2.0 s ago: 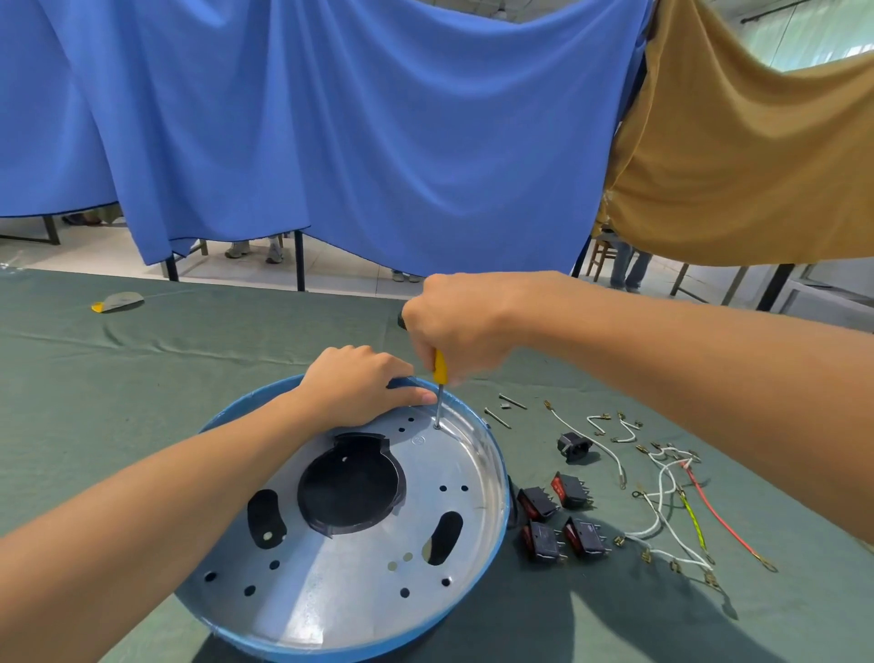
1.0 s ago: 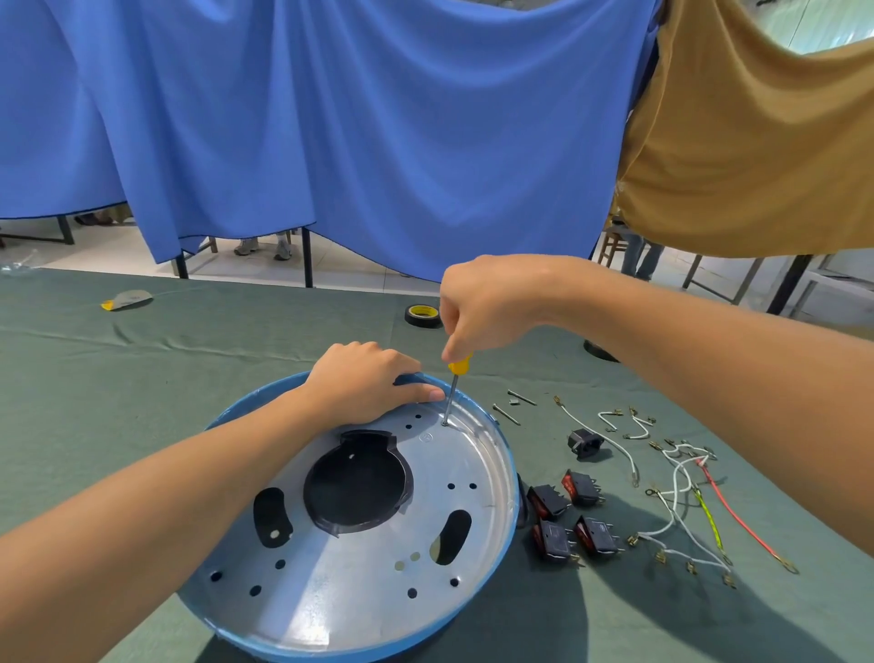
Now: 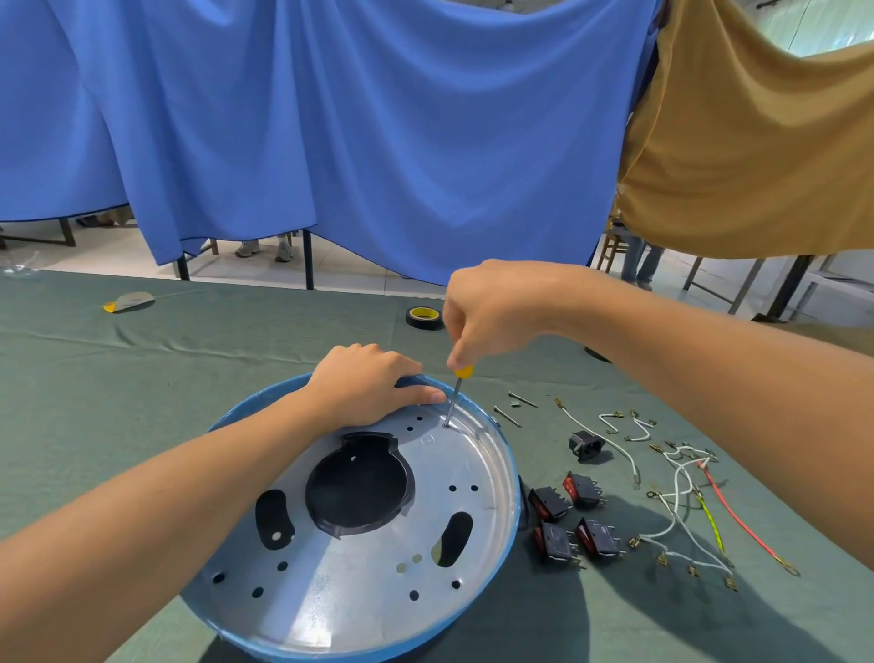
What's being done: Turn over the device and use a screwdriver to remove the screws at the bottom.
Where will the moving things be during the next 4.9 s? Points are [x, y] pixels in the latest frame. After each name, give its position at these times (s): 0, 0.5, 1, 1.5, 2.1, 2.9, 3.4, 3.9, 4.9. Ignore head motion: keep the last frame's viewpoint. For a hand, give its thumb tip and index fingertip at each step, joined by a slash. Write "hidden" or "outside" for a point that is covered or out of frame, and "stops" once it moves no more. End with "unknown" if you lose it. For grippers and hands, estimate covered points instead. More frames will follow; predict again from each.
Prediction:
left hand: [444, 396]/[389, 386] [443, 396]/[403, 384] [444, 394]/[390, 388] [445, 397]/[393, 388] [434, 417]/[409, 392] [425, 420]/[397, 397] stops
right hand: [447, 360]/[471, 355] [447, 365]/[482, 360] [435, 343]/[483, 364] [430, 346]/[487, 365] [410, 380]/[451, 367] [423, 359]/[479, 363] [452, 378]/[470, 366] [457, 369]/[468, 357] [446, 372]/[476, 363]

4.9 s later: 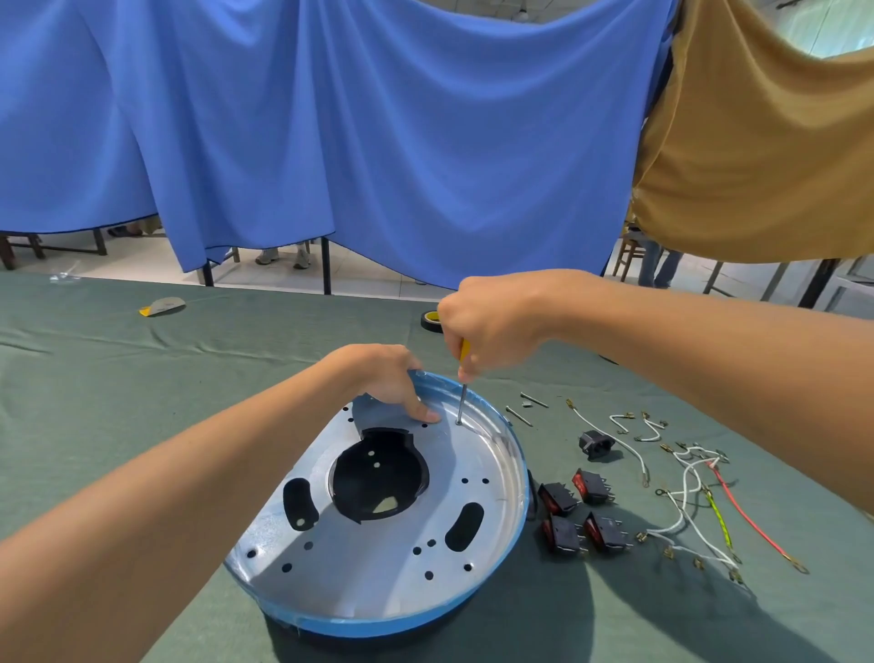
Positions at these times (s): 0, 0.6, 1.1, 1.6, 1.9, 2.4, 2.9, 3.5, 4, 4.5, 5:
yellow-handled screwdriver: [464, 369] [468, 368] [448, 366] [480, 368] [483, 371] [479, 368] [476, 366] stops
left hand: [442, 416]/[417, 397] [438, 416]/[413, 396] [440, 417]/[422, 391] [450, 424]/[420, 390] [451, 427]/[417, 391] [452, 425]/[419, 390] [451, 424]/[419, 386] [450, 424]/[417, 379] [452, 426]/[419, 389] stops
right hand: [458, 371]/[487, 362] [444, 263]/[483, 309] [394, 282]/[425, 333] [464, 348]/[507, 365] [465, 365]/[499, 360] [455, 348]/[501, 362] [452, 332]/[486, 341] [432, 321]/[484, 334] [446, 314]/[482, 331] [458, 326]/[472, 336] [459, 323]/[476, 333]

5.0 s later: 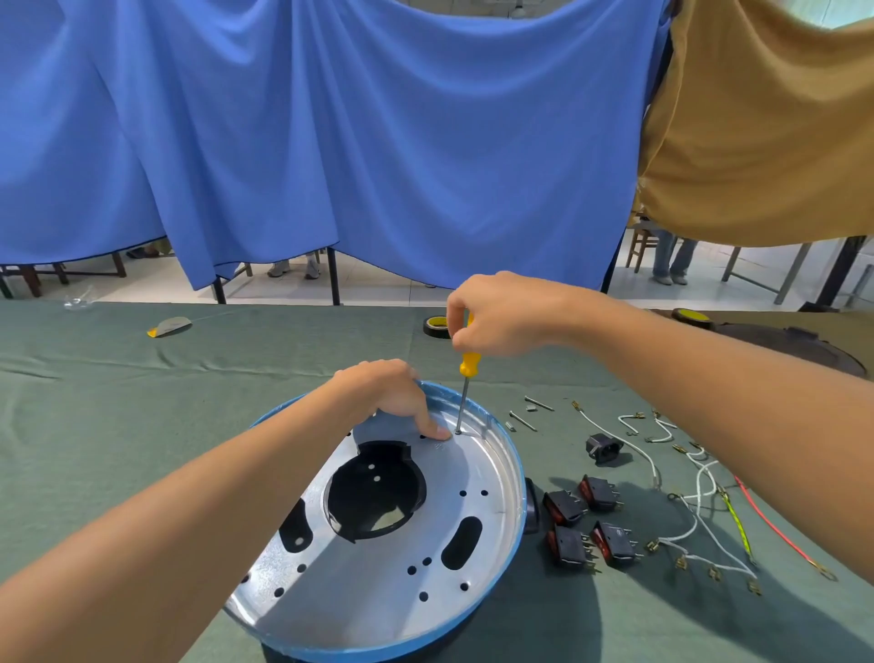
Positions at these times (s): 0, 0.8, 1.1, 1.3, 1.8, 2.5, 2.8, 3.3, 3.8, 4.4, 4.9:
yellow-handled screwdriver: [468, 370] [465, 370] [463, 369] [467, 370] [471, 370] [463, 370] [462, 370] [463, 371] [468, 312] [457, 407] [442, 411]
right hand: [451, 330]/[471, 339] [438, 331]/[475, 342] [442, 337]/[462, 345] [424, 326]/[482, 333] [451, 340]/[473, 338] [430, 340]/[457, 341] [443, 348]/[447, 344] [421, 334]/[472, 341] [438, 273]/[470, 280] [455, 427]/[470, 420] [459, 433]/[463, 410]

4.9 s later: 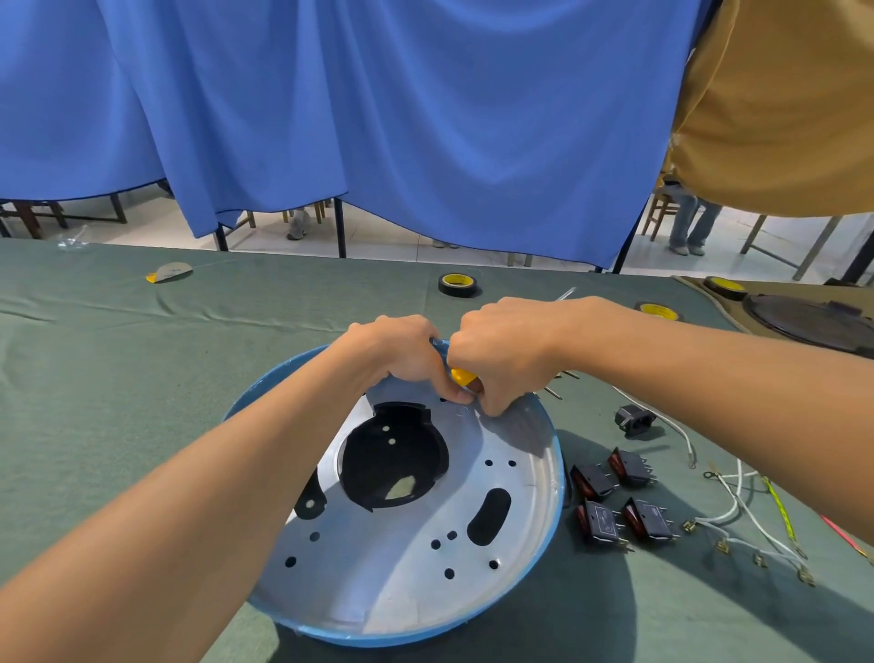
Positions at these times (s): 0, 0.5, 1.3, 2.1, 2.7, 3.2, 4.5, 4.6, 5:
yellow-handled screwdriver: [466, 375] [470, 383] [483, 366] [475, 380] [464, 384] [481, 366] [539, 352] stops
round blue-rimmed metal pan: [393, 492] [393, 492] [393, 491] [392, 491] [393, 492] [386, 486] [369, 484] [366, 484] [377, 480]
left hand: [475, 402]/[444, 372] [475, 401]/[437, 370] [473, 396]/[435, 371] [472, 398]/[433, 372] [476, 407]/[438, 371] [488, 399]/[458, 341] [501, 379]/[493, 376] [492, 384]/[487, 382] [495, 385]/[500, 385]
right hand: [482, 399]/[491, 374] [493, 394]/[493, 381] [482, 393]/[469, 388] [483, 383]/[499, 381] [489, 399]/[490, 383] [477, 401]/[471, 355] [504, 374]/[521, 388] [504, 375]/[522, 386] [507, 375]/[513, 391]

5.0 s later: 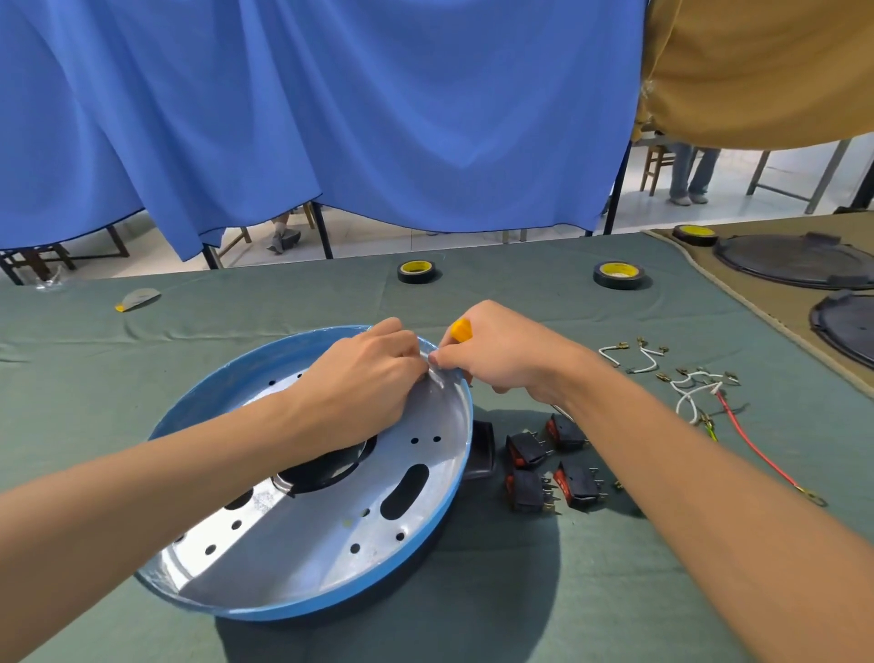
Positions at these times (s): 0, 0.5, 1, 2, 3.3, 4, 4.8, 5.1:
yellow-handled screwdriver: [462, 331] [459, 335] [456, 336] [466, 291] [485, 308] [488, 303] [529, 275] [520, 337]
round blue-rimmed metal pan: [309, 474] [295, 480] [292, 483] [304, 483] [294, 488] stops
black plastic ring housing: [479, 450] [477, 457] [476, 463] [483, 464] [477, 475] stops
left hand: [421, 368]/[435, 366] [426, 368]/[414, 366] [427, 375]/[405, 377] [434, 377]/[415, 381] [427, 380]/[412, 379] [424, 377]/[424, 369] [486, 276]/[482, 281] [456, 324]/[423, 343]
right hand: [432, 356]/[441, 371] [437, 361]/[440, 365] [447, 370]/[472, 351] [446, 255]/[431, 232] [464, 274]/[447, 252] [465, 265]/[449, 246] [487, 315]/[480, 311] [502, 370]/[512, 359]

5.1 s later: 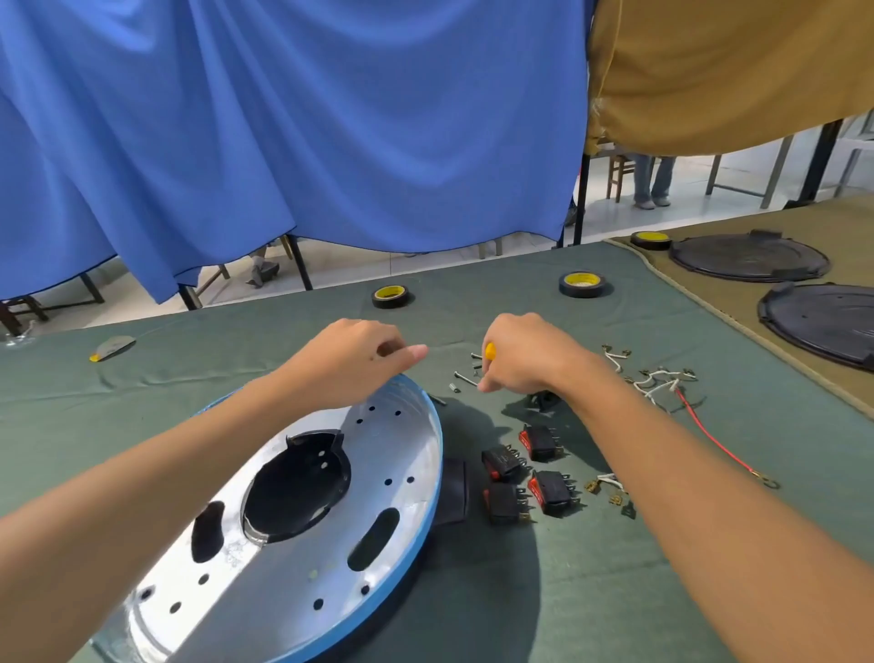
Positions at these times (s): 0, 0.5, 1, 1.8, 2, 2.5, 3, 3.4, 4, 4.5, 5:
yellow-handled screwdriver: [490, 353] [481, 366] [554, 366] [450, 359] [447, 365] [423, 393] [425, 361] [423, 397] [481, 353] [479, 379] [440, 373]
round blue-rimmed metal pan: [277, 521] [273, 518] [362, 333] [330, 338] [329, 343] [339, 348] stops
black plastic ring housing: [452, 491] [452, 491] [452, 491] [452, 491] [452, 491] [293, 533] [289, 535] [253, 535] [267, 546] [266, 547] [281, 534]
left hand: [426, 346]/[397, 367] [377, 376]/[351, 388] [290, 284]/[287, 316] [252, 351]/[252, 353] [252, 354]/[255, 360] [275, 351]/[245, 360] [366, 395]/[386, 407] [307, 373]/[326, 389] [331, 369]/[353, 393] [364, 407]/[379, 410] [365, 392]/[367, 401]
right hand: [476, 386]/[485, 374] [464, 394]/[483, 386] [509, 328]/[485, 347] [407, 374]/[444, 393] [404, 385]/[437, 409] [412, 416]/[434, 435] [395, 394]/[416, 414] [418, 412]/[391, 413] [479, 385]/[479, 380] [479, 401]/[479, 392] [425, 388]/[416, 371]

